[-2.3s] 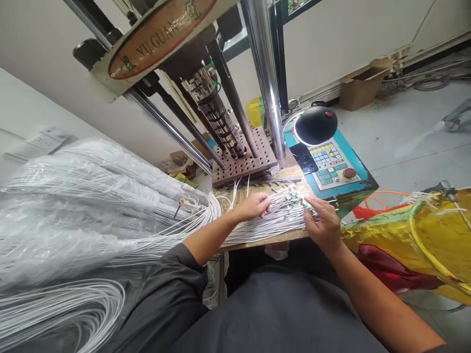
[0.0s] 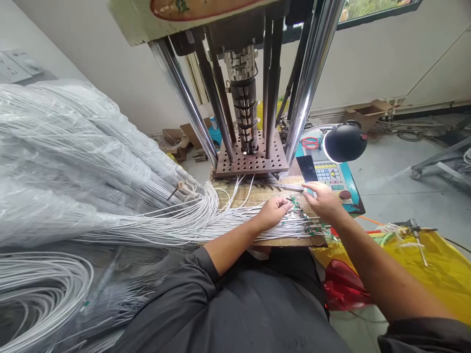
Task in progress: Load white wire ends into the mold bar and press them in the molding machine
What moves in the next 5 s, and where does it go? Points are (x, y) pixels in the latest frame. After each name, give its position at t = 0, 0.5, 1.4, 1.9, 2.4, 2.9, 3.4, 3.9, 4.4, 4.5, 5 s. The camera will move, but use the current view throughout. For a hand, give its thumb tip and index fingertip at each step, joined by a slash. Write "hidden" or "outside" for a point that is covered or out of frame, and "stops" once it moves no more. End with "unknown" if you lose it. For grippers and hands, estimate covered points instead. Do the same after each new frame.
metal mold bar: (293, 188) (283, 186) (296, 201) (296, 202) (296, 202) (296, 202) (294, 203) stops
bunch of green-tipped white wires: (288, 202) (277, 193) (292, 213) (294, 215) (293, 215) (292, 215) (292, 215) (288, 211) stops
left hand: (292, 205)/(292, 208) (279, 196)/(278, 199) (296, 215)/(293, 217) (297, 217)/(293, 220) (295, 217)/(292, 219) (294, 217)/(292, 219) (294, 214)/(292, 214) (293, 211)/(285, 207) (288, 211)/(281, 215) stops
right hand: (304, 192)/(300, 186) (291, 192)/(285, 190) (307, 217)/(305, 207) stops

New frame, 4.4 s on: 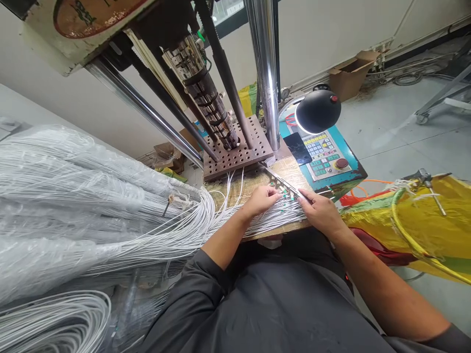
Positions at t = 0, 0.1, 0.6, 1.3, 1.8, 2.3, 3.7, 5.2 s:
left hand: (282, 196)/(277, 202) (283, 198)/(275, 203) (284, 197)/(277, 202) (280, 195)/(276, 199) (278, 194)/(276, 197) (280, 194)/(277, 198) (276, 192)/(276, 195) (279, 187)/(277, 188)

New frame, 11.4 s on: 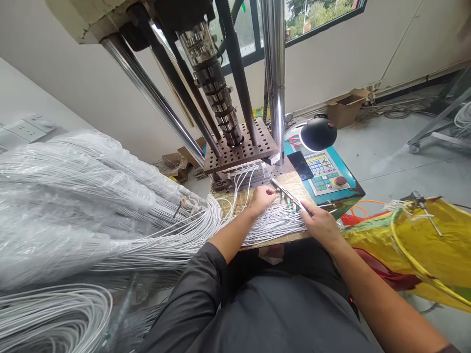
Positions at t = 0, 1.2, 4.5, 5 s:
metal mold bar: (291, 196) (291, 196) (301, 203) (301, 203)
metal mold bar: hidden hidden (248, 170) (237, 190)
bunch of white wires with molded ends: (242, 180) (242, 180) (234, 182) (191, 198)
left hand: (276, 196)/(274, 195) (277, 195)/(279, 198) (234, 183)/(234, 186) (204, 183)/(205, 181)
right hand: (302, 210)/(299, 202) (302, 210)/(299, 202) (253, 167)/(255, 164) (252, 186)/(257, 185)

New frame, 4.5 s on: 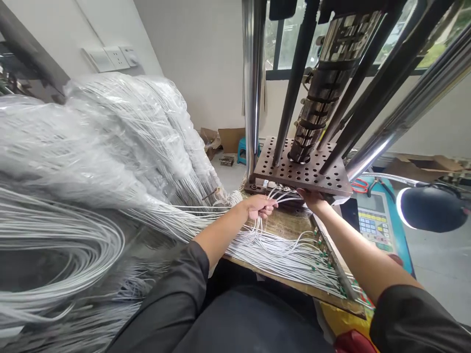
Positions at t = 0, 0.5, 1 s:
metal mold bar: (296, 194) (275, 209) (279, 214)
bunch of white wires with molded ends: (275, 198) (225, 191) (236, 201)
left hand: (274, 199)/(271, 202) (244, 183)/(245, 180) (271, 218)/(269, 215)
right hand: (299, 191)/(301, 189) (290, 211)/(293, 212) (327, 241)/(328, 229)

